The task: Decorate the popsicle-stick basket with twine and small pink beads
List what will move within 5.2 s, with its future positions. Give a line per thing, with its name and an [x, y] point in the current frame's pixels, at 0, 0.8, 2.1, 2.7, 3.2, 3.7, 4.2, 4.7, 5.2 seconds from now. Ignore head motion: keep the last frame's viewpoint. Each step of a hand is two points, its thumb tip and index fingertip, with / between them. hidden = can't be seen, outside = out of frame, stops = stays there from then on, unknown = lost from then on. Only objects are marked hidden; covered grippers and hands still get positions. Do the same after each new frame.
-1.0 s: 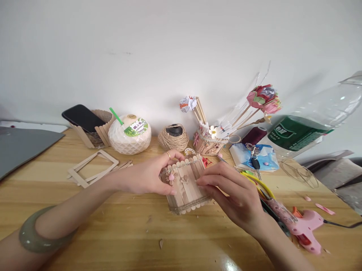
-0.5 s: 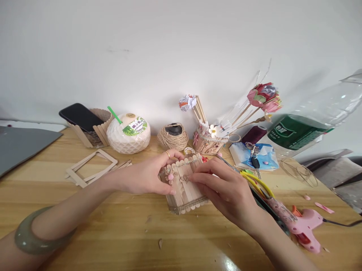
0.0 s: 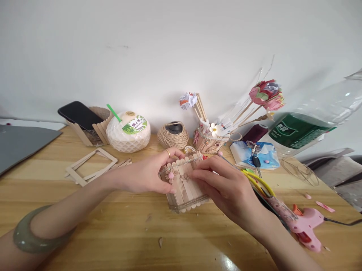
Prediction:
popsicle-stick basket: [186, 184] [186, 183] [186, 184] [185, 184] [187, 185] [190, 184] [187, 175] [182, 165] [182, 165]
left hand: [180, 191]/[187, 163] [180, 189]/[187, 162] [181, 190]/[187, 163] [180, 190]/[187, 163] [181, 190]/[188, 164] [181, 193]/[189, 167] [181, 184]/[183, 158] [179, 172]/[178, 150] [178, 172]/[179, 150]
right hand: [198, 179]/[189, 179] [199, 176]/[188, 179] [197, 179]/[190, 179] [197, 177]/[191, 179] [197, 178]/[193, 184] [218, 163]/[216, 161] [210, 196]/[206, 198] [159, 220]/[149, 218] [158, 215]/[152, 221]

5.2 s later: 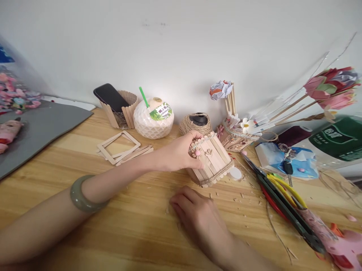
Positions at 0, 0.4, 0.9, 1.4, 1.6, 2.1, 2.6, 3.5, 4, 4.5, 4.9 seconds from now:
popsicle-stick basket: [210, 159] [210, 159] [210, 159] [208, 137] [208, 142] [215, 177] [216, 179] stops
left hand: [206, 166]/[207, 143] [205, 166]/[206, 143] [205, 166]/[206, 143] [200, 145]/[200, 119] [200, 151]/[200, 122] [209, 183]/[215, 157] [209, 187]/[219, 162] [212, 184]/[218, 159] [213, 185]/[219, 161] [211, 179]/[216, 161] [218, 181]/[217, 171]
right hand: [178, 203]/[172, 207] [182, 204]/[171, 200] [179, 205]/[174, 209] [179, 231]/[170, 229] [195, 236]/[181, 228] [235, 188]/[231, 184] [228, 188]/[224, 181] [229, 185]/[226, 180] [227, 181]/[225, 179] [229, 181]/[224, 181] [230, 182]/[225, 182]

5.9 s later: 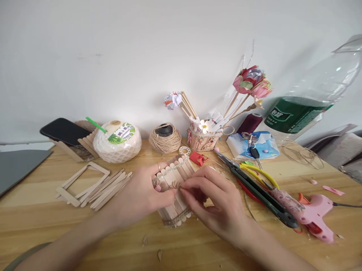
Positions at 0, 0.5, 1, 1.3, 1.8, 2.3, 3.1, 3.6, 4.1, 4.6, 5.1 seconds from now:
popsicle-stick basket: [176, 192] [179, 196] [180, 197] [179, 197] [179, 197] [179, 196] [178, 196] [178, 197] [180, 197] stops
left hand: [173, 193]/[173, 185] [172, 193]/[173, 190] [175, 195]/[177, 189] [173, 196]/[177, 190] [173, 198]/[174, 194] [172, 198]/[176, 190] [173, 192]/[174, 191] [173, 194]/[172, 194] [172, 192]/[175, 193] [172, 192]/[175, 192] [173, 189]/[180, 190]
right hand: [186, 189]/[183, 191] [186, 185]/[186, 190] [187, 187]/[186, 193] [188, 190]/[181, 192] [188, 190]/[181, 192] [189, 191]/[181, 194] [186, 188]/[187, 196] [186, 188]/[188, 197] [186, 186]/[189, 191] [187, 187]/[192, 193] [200, 183]/[201, 191]

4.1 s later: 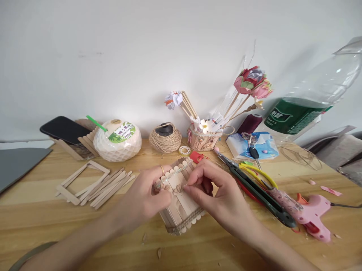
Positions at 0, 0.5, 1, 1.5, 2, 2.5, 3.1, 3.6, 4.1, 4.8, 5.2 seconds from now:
popsicle-stick basket: [180, 196] [180, 195] [181, 196] [179, 194] [179, 195] [179, 195] [179, 196] [184, 197] [181, 199] [182, 200] [186, 201]
left hand: [173, 190]/[175, 192] [172, 191]/[175, 191] [173, 188]/[180, 189] [171, 189]/[175, 189] [172, 187]/[176, 189] [175, 188]/[176, 189] [169, 177]/[174, 175] [176, 185]/[178, 189] [175, 193]/[182, 192] [174, 200]/[183, 195] [177, 194]/[185, 193]
right hand: [186, 185]/[190, 190] [188, 186]/[192, 192] [200, 183]/[202, 190] [182, 197]/[180, 192] [180, 200]/[182, 193] [180, 204]/[183, 197] [190, 197]/[197, 197] [230, 149]/[223, 164] [194, 194]/[185, 193] [198, 197]/[191, 204] [207, 182]/[217, 180]

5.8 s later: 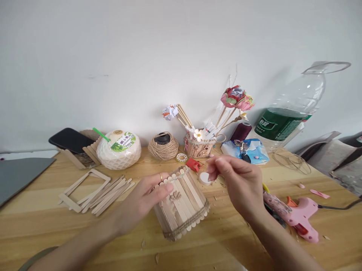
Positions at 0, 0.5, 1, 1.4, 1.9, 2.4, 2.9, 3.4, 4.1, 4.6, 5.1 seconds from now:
popsicle-stick basket: [180, 203] [177, 206] [176, 207] [176, 210] stops
left hand: [176, 182]/[177, 197] [175, 179]/[163, 200] [170, 173]/[160, 197] [171, 176]/[159, 201] [175, 180]/[164, 203] [171, 178]/[161, 202] [173, 183]/[163, 206] [176, 188]/[163, 208] [173, 186]/[160, 207] [176, 200]/[173, 206] [175, 202]/[170, 208]
right hand: [211, 163]/[204, 168] [185, 189]/[178, 195] [191, 180]/[190, 186] [189, 211]/[183, 212] [194, 205]/[190, 216] [209, 203]/[208, 207] [190, 208]/[192, 212] [187, 204]/[198, 213] [197, 207]/[195, 202] [193, 213]/[180, 204] [196, 215]/[181, 207]

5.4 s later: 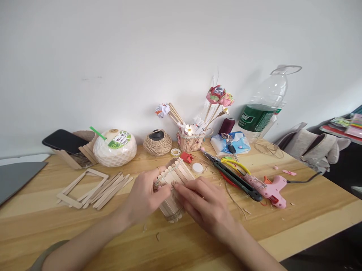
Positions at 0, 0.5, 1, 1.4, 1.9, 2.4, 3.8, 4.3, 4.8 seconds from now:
popsicle-stick basket: [175, 190] [175, 191] [177, 190] [174, 189] [154, 163] [126, 142] hidden [160, 173] hidden
left hand: [171, 183]/[169, 188] [168, 180]/[167, 189] [169, 174]/[167, 188] [172, 172]/[165, 186] [137, 140]/[135, 159] [97, 121]/[94, 141] unknown
right hand: [184, 195]/[175, 187] [193, 185]/[182, 183] [213, 176]/[209, 185] [184, 189]/[183, 193] [228, 168]/[229, 175] [210, 180]/[200, 171] [195, 222]/[188, 186] [196, 217]/[189, 195] [212, 162]/[210, 166]

